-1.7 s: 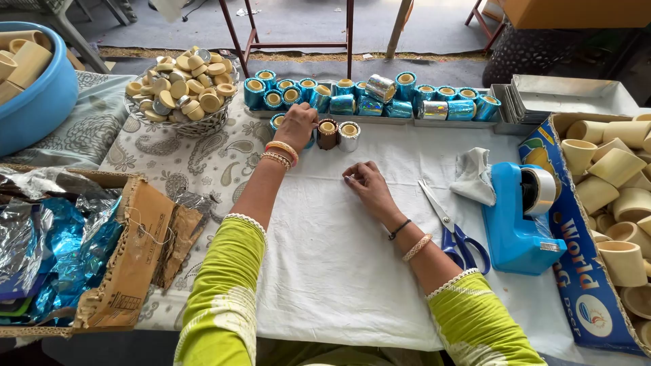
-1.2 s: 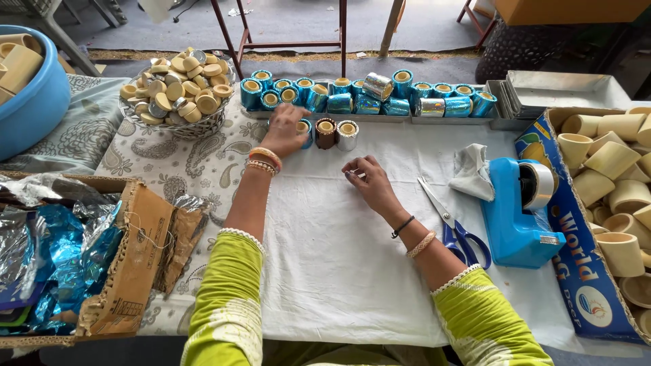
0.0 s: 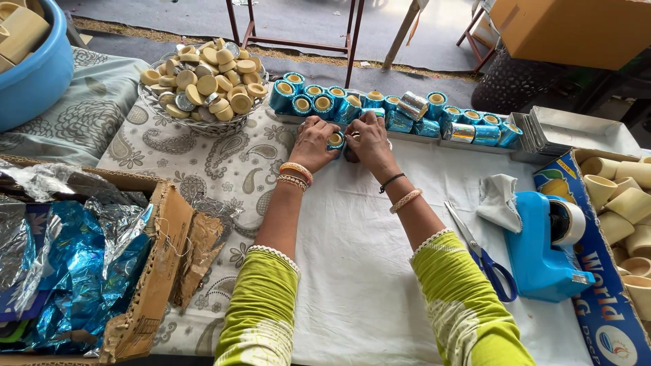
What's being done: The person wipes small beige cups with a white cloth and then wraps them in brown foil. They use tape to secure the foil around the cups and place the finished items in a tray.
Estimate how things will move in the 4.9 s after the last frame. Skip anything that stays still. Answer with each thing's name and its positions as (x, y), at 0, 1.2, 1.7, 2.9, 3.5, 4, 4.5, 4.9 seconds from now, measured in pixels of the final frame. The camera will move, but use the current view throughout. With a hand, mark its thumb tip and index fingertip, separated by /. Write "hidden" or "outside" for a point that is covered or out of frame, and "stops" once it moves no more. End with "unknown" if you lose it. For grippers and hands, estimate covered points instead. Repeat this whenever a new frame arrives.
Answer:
small beige cup: hidden hidden hidden hidden (402, 207) (404, 205) (398, 192) (407, 193)
white wiping cloth: (498, 202) (498, 202) (498, 202) (498, 202) (498, 202) (497, 195) (439, 182) (426, 196)
left hand: (337, 152)/(338, 129) (338, 153)/(338, 129) (339, 152)/(339, 128) (276, 112)/(275, 108) (359, 193)/(364, 172) (399, 225)/(408, 197) (403, 212)/(405, 181) (406, 208)/(417, 179)
right hand: (346, 138)/(348, 134) (354, 139)/(346, 135) (354, 142)/(350, 133) (625, 273)/(637, 271) (399, 217)/(406, 200) (513, 189)/(517, 182) (414, 197)/(421, 187) (417, 200)/(423, 192)

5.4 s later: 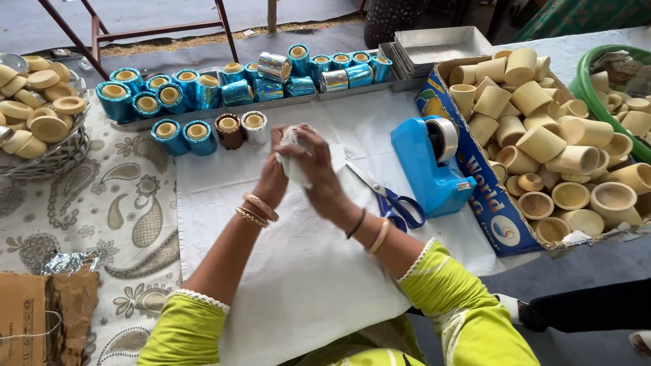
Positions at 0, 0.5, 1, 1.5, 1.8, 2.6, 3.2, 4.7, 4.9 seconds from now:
small beige cup: (307, 159) (323, 154) (297, 151) (284, 178) (291, 184) stops
white wiping cloth: (295, 156) (333, 146) (319, 145) (328, 162) (325, 167) stops
round beige cap: hidden hidden hidden hidden hidden hidden hidden (31, 100) outside
left hand: (285, 142)/(294, 132) (333, 169)/(326, 142) (311, 167)/(300, 130) (299, 192)/(295, 155) (132, 112)/(140, 98) (26, 111)/outside (30, 152)/(52, 135) (63, 106)/(31, 98) outside
right hand: (303, 169)/(286, 155) (339, 140)/(321, 134) (318, 150)/(311, 136) (342, 131)/(333, 125) (334, 137)/(338, 126) (330, 145)/(332, 134) stops

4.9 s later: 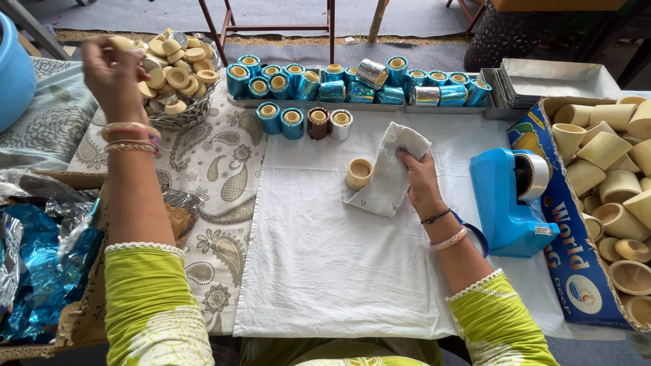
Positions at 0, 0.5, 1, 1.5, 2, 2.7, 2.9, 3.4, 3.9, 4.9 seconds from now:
white wiping cloth: (389, 171) (390, 173) (391, 173) (390, 177) (391, 180) (391, 181) (391, 183) (392, 181) (410, 158) (393, 169)
round beige cap: (122, 45) (67, 68) (88, 55) (167, 53) hidden hidden hidden hidden hidden hidden
round beige cap: hidden hidden hidden hidden hidden hidden hidden (166, 47) (316, 98) (387, 166)
left hand: (140, 51)/(126, 46) (87, 64)/(60, 63) (104, 53)/(76, 50) (181, 61)/(160, 46) (164, 54)/(158, 53) (163, 62)/(170, 41) (168, 61)/(175, 50) (175, 59)/(159, 29) (326, 114)/(319, 87) (390, 177)/(381, 137)
right hand: (399, 151)/(403, 142) (399, 152)/(403, 144) (400, 153)/(404, 144) (398, 158)/(402, 148) (399, 160)/(402, 150) (399, 162)/(402, 152) (399, 163)/(401, 153) (398, 162)/(400, 152) (436, 139)/(430, 133) (407, 157)/(400, 154)

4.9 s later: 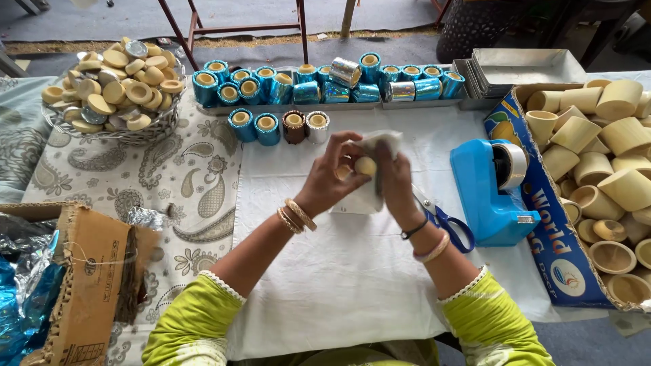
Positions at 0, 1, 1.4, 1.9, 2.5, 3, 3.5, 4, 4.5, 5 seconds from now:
white wiping cloth: (372, 168) (428, 149) (415, 149) (411, 150) (407, 149) (408, 150) (407, 153) (380, 171) (365, 183) (366, 183)
round beige cap: (365, 167) (341, 173) hidden hidden hidden hidden hidden hidden hidden hidden
left hand: (369, 177)/(356, 138) (335, 171)/(340, 163) (352, 180)/(337, 168) (354, 187)/(348, 166) (349, 182)/(351, 172) (351, 172)/(349, 162) (351, 179)/(350, 161) (354, 172)/(352, 161) (350, 185)/(352, 161) (348, 191)/(355, 166)
right hand: (385, 155)/(378, 153) (477, 121)/(469, 112) (445, 124)/(437, 119) (438, 125)/(429, 121) (432, 124)/(424, 121) (434, 127)/(428, 123) (433, 126)/(426, 123) (380, 162)/(373, 156) (349, 197)/(348, 169) (348, 198)/(350, 173)

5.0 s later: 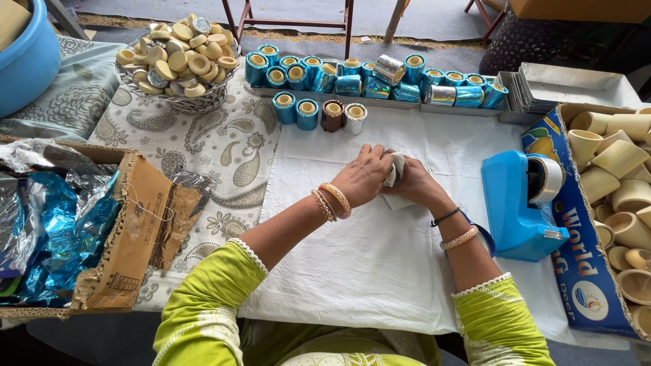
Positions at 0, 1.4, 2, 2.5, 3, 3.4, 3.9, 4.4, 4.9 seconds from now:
white wiping cloth: (397, 178) (380, 176) (436, 167) (429, 174) stops
left hand: (378, 183)/(388, 159) (361, 163)/(356, 158) (353, 154)/(351, 147) (237, 58)/(228, 48) (196, 34)/(202, 32) (216, 44)/(218, 40) (230, 73)/(234, 65) (166, 59)/(163, 56) (195, 102)/(192, 91)
right hand: (377, 191)/(382, 166) (372, 188)/(374, 167) (439, 149)/(465, 123) (438, 163)/(453, 139) (439, 164)/(452, 144) (438, 164)/(450, 146) stops

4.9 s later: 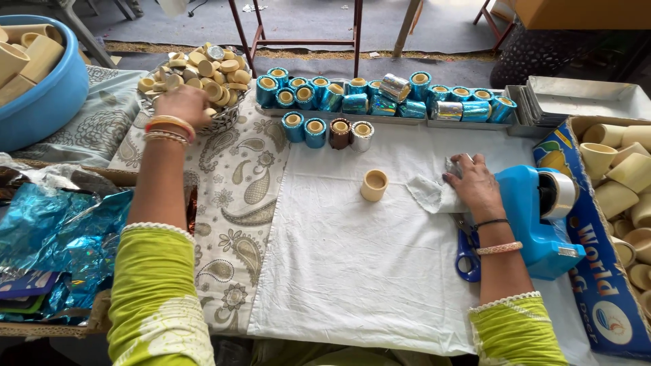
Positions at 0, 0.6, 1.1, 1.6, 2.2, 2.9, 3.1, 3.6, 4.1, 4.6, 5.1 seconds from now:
white wiping cloth: (435, 190) (441, 157) (392, 177) (401, 162) (449, 171) (491, 191) stops
small beige ring cap: (210, 113) (365, 172) (372, 178) (379, 184) (348, 175) (319, 167) (319, 167) (319, 167) hidden hidden hidden
brown foil sheet: (191, 211) (191, 211) (191, 211) (191, 211) (191, 211) (191, 211) (158, 227) (233, 213) (346, 205) (354, 180) (351, 193)
left hand: (207, 121)/(205, 111) (374, 189)/(370, 151) (386, 181)/(387, 152) (402, 181)/(388, 154) (344, 154)/(343, 148) (244, 206)/(246, 179) (204, 232)/(201, 205) (242, 206)/(249, 187) (344, 177)/(352, 167) (347, 184)/(342, 156) (335, 191)/(356, 180)
right hand: (444, 175)/(455, 159) (443, 149)/(457, 142) (391, 182)/(383, 170) (398, 174)/(392, 152) (482, 136)/(471, 127) (455, 157)/(464, 138) (436, 154)/(441, 137) (399, 169)/(395, 148) (378, 184)/(372, 167) (388, 187)/(384, 155) (401, 181)/(393, 163)

